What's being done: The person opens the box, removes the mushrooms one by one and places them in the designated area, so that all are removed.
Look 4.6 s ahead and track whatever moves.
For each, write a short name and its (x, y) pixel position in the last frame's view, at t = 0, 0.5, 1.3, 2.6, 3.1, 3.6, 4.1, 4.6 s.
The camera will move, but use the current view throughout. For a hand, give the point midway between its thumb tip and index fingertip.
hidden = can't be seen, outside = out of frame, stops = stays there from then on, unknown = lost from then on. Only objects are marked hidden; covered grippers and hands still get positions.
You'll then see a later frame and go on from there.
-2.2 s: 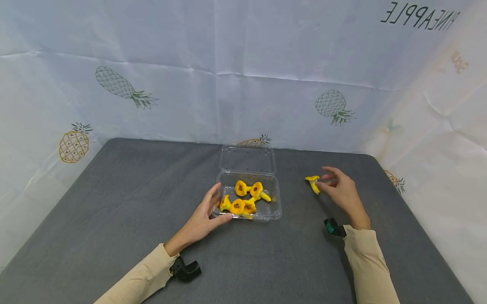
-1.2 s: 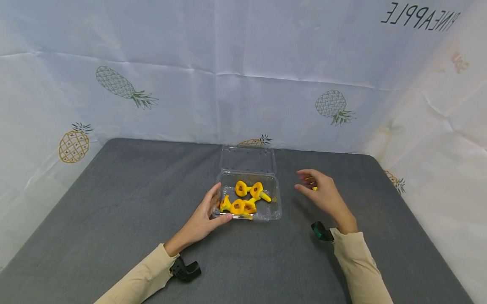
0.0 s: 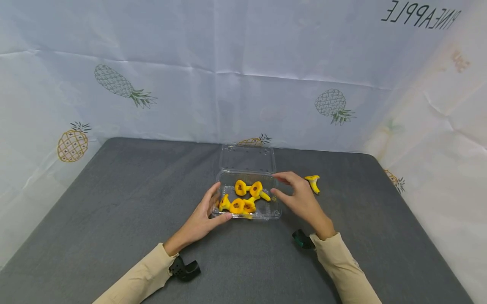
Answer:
yellow chanterelle mushroom: (259, 191) (259, 191) (258, 190) (256, 190) (257, 187) (264, 185) (275, 179) (286, 173)
right hand: (272, 186) (266, 186) (256, 189) (252, 193) (252, 190) (258, 186) (271, 179) (283, 174)

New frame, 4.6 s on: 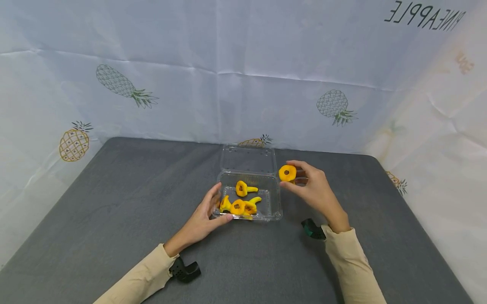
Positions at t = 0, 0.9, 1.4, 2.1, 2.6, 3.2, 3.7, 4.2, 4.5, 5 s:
yellow chanterelle mushroom: (288, 174) (309, 170) (319, 169) (327, 170) (330, 175) (330, 180) stops
right hand: (285, 175) (306, 169) (316, 167) (329, 169) (333, 173) (333, 178) stops

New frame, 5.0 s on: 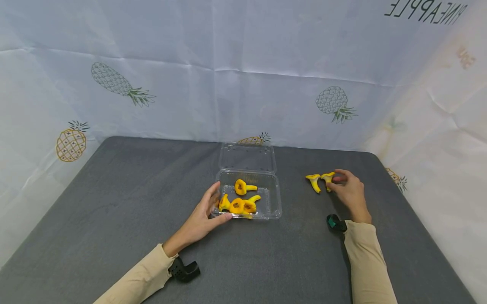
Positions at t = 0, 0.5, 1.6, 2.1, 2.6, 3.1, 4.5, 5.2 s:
right hand: (335, 177) (337, 174) (316, 170) (297, 174) (280, 183) (267, 192) (247, 210) (248, 213)

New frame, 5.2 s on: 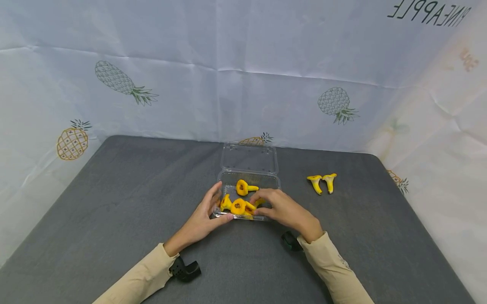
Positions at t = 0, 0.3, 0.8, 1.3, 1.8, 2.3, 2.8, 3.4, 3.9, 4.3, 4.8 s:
yellow chanterelle mushroom: (253, 205) (254, 205) (254, 206) (255, 206) (255, 203) (256, 201) (258, 197) (269, 188) (287, 177) (297, 174) (313, 170)
right hand: (250, 213) (249, 211) (248, 209) (249, 209) (249, 207) (251, 203) (252, 201) (264, 191) (284, 179) (295, 175) (310, 170)

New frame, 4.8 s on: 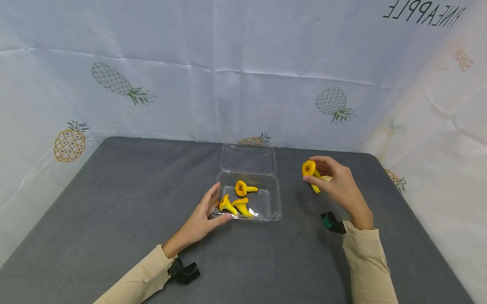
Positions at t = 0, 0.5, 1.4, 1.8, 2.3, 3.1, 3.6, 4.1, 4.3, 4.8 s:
yellow chanterelle mushroom: (310, 170) (319, 169) (331, 167) (336, 169) (342, 171) (347, 175) (341, 181) stops
right hand: (308, 170) (316, 168) (331, 166) (335, 167) (343, 170) (351, 175) stops

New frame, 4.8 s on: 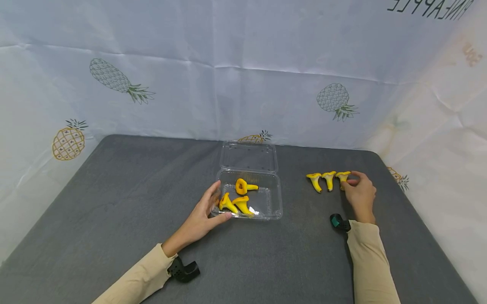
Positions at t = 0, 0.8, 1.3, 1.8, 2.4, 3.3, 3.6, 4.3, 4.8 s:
right hand: (353, 177) (354, 173) (345, 166) (338, 164) (320, 163) (285, 173) (276, 178) (255, 191) (247, 200)

